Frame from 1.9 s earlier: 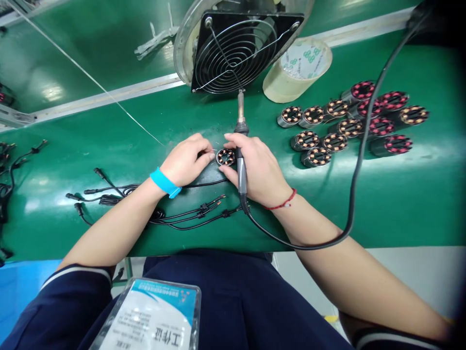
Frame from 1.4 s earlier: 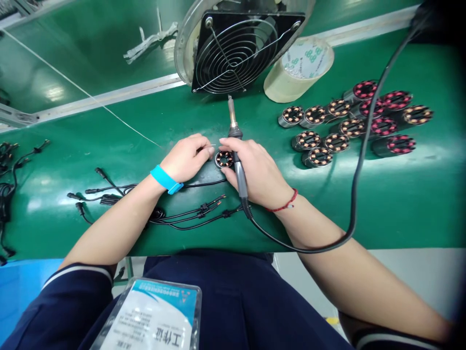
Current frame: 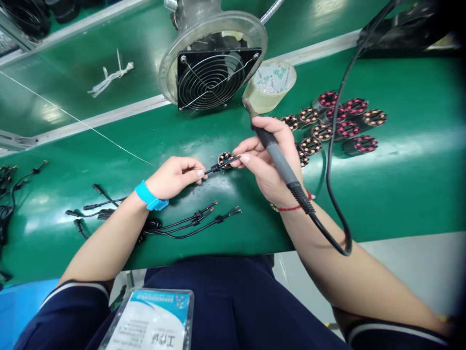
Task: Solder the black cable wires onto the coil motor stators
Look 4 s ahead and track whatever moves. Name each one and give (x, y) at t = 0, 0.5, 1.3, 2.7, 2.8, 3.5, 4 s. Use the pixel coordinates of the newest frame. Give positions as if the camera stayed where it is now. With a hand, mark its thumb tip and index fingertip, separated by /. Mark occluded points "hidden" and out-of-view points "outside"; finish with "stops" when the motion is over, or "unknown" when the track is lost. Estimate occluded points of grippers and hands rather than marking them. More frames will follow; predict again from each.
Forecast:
soldering iron: (275, 156) (267, 158) (251, 164) (278, 199) (276, 199) (273, 197) (263, 187)
black cable with wire ends: (191, 177) (197, 176) (202, 188) (194, 165) stops
thin silver solder wire: (135, 156) (135, 147) (133, 147) (143, 153) stops
left hand: (206, 174)/(204, 179) (209, 155)/(212, 167) (228, 172)/(220, 180) (207, 159)/(207, 164) stops
right hand: (240, 155)/(251, 123) (229, 160)/(240, 128) (220, 175)/(233, 147) (237, 187)/(245, 172) (237, 187)/(244, 173) (236, 187)/(242, 172) (235, 178)/(237, 153)

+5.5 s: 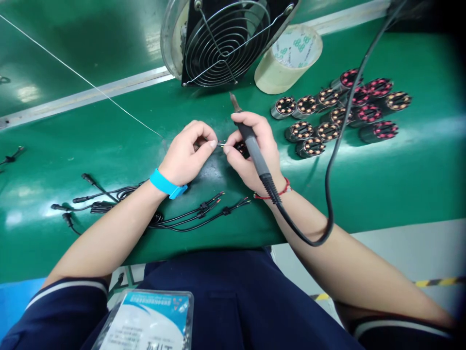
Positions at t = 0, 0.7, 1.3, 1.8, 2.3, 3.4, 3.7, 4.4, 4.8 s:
soldering iron: (254, 150) (255, 155) (269, 154) (304, 197) (301, 197) (298, 192) (299, 170) (244, 147) (245, 152)
black cable with wire ends: (195, 150) (201, 153) (198, 150) (201, 150) (203, 148) (203, 148) (203, 148) (201, 149) (203, 157)
thin silver solder wire: (140, 122) (141, 130) (139, 131) (144, 133) (147, 135) (147, 135) (146, 134) stops
left hand: (214, 143)/(213, 146) (210, 153)/(214, 158) (210, 150)/(213, 155) (211, 148)/(215, 155) (214, 146)/(215, 153) (215, 146)/(215, 153) (214, 146)/(215, 152) (215, 146)/(217, 151) (216, 148)/(219, 149)
right hand: (224, 149)/(230, 120) (229, 156)/(228, 125) (242, 146)/(240, 119) (258, 180)/(265, 166) (255, 180)/(263, 165) (256, 176)/(263, 155) (259, 152)/(253, 127) (231, 145)/(221, 125) (229, 151)/(224, 127)

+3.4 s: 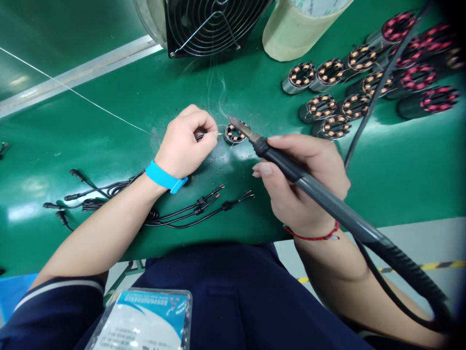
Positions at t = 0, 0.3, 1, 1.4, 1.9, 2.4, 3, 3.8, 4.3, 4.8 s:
soldering iron: (313, 188) (317, 159) (245, 132) (246, 138) (254, 137) (260, 136) (272, 134) (253, 131) (326, 148) (337, 152)
copper coil stator: (235, 134) (235, 134) (234, 131) (236, 133) (239, 135) (238, 130) (234, 128) (225, 131) stops
black cable with wire ends: (197, 136) (197, 136) (195, 137) (197, 147) (191, 135) (198, 144) (197, 145) (190, 166) (193, 168) (194, 171)
thin silver solder wire: (130, 123) (128, 123) (127, 120) (125, 122) (123, 115) (129, 104) (126, 115) (124, 117) (128, 121) (130, 123)
left hand: (211, 133)/(211, 141) (209, 133)/(211, 140) (210, 133)/(213, 138) (212, 135)/(216, 136) (212, 128)/(208, 131) (222, 132)/(220, 140) (209, 142)/(215, 149) (205, 140)/(208, 144) (204, 141)/(206, 146) (202, 141)/(206, 147)
right hand: (259, 168)/(268, 141) (263, 137)/(255, 103) (230, 131)/(217, 106) (228, 138)/(220, 108) (229, 138)/(225, 102) (229, 137)/(228, 100) (237, 139)/(230, 102) (223, 131)/(224, 100) (266, 130)/(262, 108) (276, 138)/(263, 140)

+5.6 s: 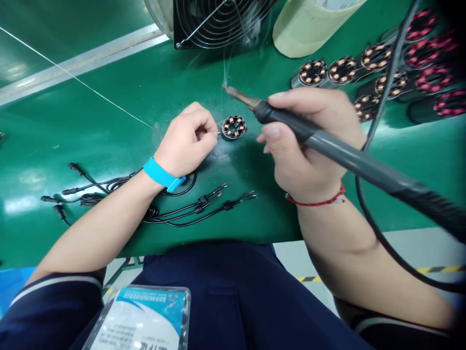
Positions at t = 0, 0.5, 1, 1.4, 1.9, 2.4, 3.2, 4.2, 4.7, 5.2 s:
soldering iron: (328, 146) (269, 143) (253, 139) (249, 139) (249, 146) (243, 145) (268, 146) (310, 107) (248, 156) (236, 152)
copper coil stator: (233, 127) (230, 129) (229, 128) (231, 128) (229, 140) (225, 140) (184, 91) stops
copper coil stator: (309, 75) (309, 75) (309, 75) (309, 75) (309, 75) (309, 75) (309, 75) (304, 76) (224, 133) (215, 142)
black cable with wire ends: (197, 168) (196, 168) (196, 168) (197, 163) (182, 163) (183, 161) (155, 138) (156, 127) stops
thin silver solder wire: (131, 116) (128, 114) (122, 111) (117, 114) (105, 129) (101, 128) (30, 87) (96, 90) (87, 121) (100, 116)
left hand: (206, 137)/(209, 141) (208, 137)/(211, 141) (207, 138)/(211, 141) (205, 138)/(205, 138) (212, 134)/(206, 139) (213, 131)/(210, 144) (134, 72)/(150, 76) (207, 150)/(207, 157) (201, 135)/(200, 139) (212, 129)/(200, 144)
right hand: (269, 132)/(271, 103) (239, 132)/(236, 104) (231, 134)/(222, 108) (227, 141)/(224, 101) (229, 148)/(219, 112) (226, 138)/(215, 115) (241, 128)/(241, 105) (287, 106)/(305, 58) (234, 147)/(224, 118) (221, 155)/(211, 124)

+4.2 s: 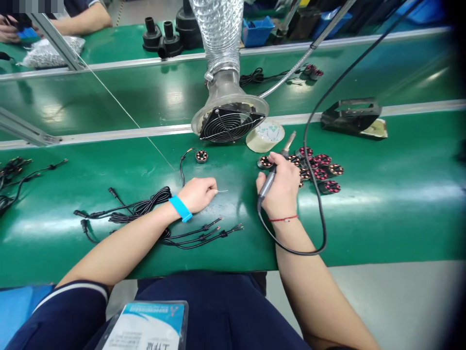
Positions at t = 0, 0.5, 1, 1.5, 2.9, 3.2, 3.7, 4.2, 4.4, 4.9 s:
soldering iron: (271, 178) (240, 198) (232, 196) (233, 195) (249, 192) (234, 195) (234, 195) (233, 196) (233, 195) (256, 194)
copper coil stator: (265, 163) (227, 182) (220, 187) (223, 188) (229, 184) (224, 188) (224, 188) (223, 188) (223, 188) (228, 187)
thin silver solder wire: (157, 148) (144, 161) (154, 161) (164, 162) (167, 164) (167, 165) (166, 167) (165, 164) (164, 166) (140, 154)
left hand: (213, 192)/(212, 196) (211, 182)/(210, 184) (218, 180)/(210, 187) (212, 184)/(212, 187) (220, 188)/(217, 189) (213, 188)/(211, 190) (217, 189)/(211, 194) (216, 182)/(212, 188) (215, 182)/(211, 188) (173, 205)/(177, 206)
right hand: (259, 175)/(265, 156) (231, 192)/(227, 175) (223, 196)/(218, 176) (224, 195)/(219, 177) (222, 192)/(235, 169) (218, 192)/(221, 175) (220, 194)/(221, 175) (222, 195)/(219, 176) (224, 195)/(219, 176) (237, 195)/(239, 169)

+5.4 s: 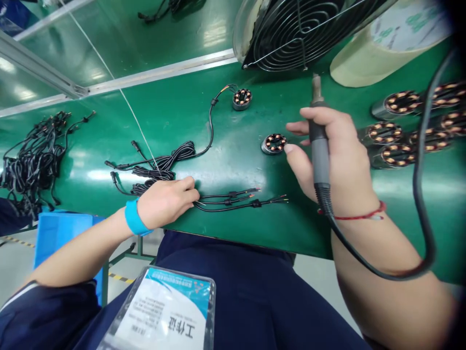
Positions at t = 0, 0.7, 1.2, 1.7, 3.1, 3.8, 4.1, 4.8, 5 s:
soldering iron: (320, 154) (327, 152) (324, 149) (331, 155) (384, 195) (360, 194) (359, 189) (347, 179) (355, 163)
black cable with wire ends: (202, 197) (203, 159) (235, 144) (242, 153) (234, 137) (237, 137) stops
thin silver solder wire: (142, 134) (152, 123) (178, 108) (181, 113) (182, 115) (189, 119) (190, 119) (187, 119) (186, 118)
left hand: (192, 200)/(191, 201) (213, 163)/(213, 156) (254, 143)/(251, 150) (263, 147)/(258, 155) (250, 137)/(252, 144) stops
right hand: (286, 152)/(296, 114) (297, 145)/(303, 109) (289, 140)/(299, 109) (282, 142)/(299, 111) (310, 161)/(332, 139) (295, 170)/(307, 155) (299, 167)/(313, 153) (298, 159)/(321, 122) (306, 140)/(303, 111)

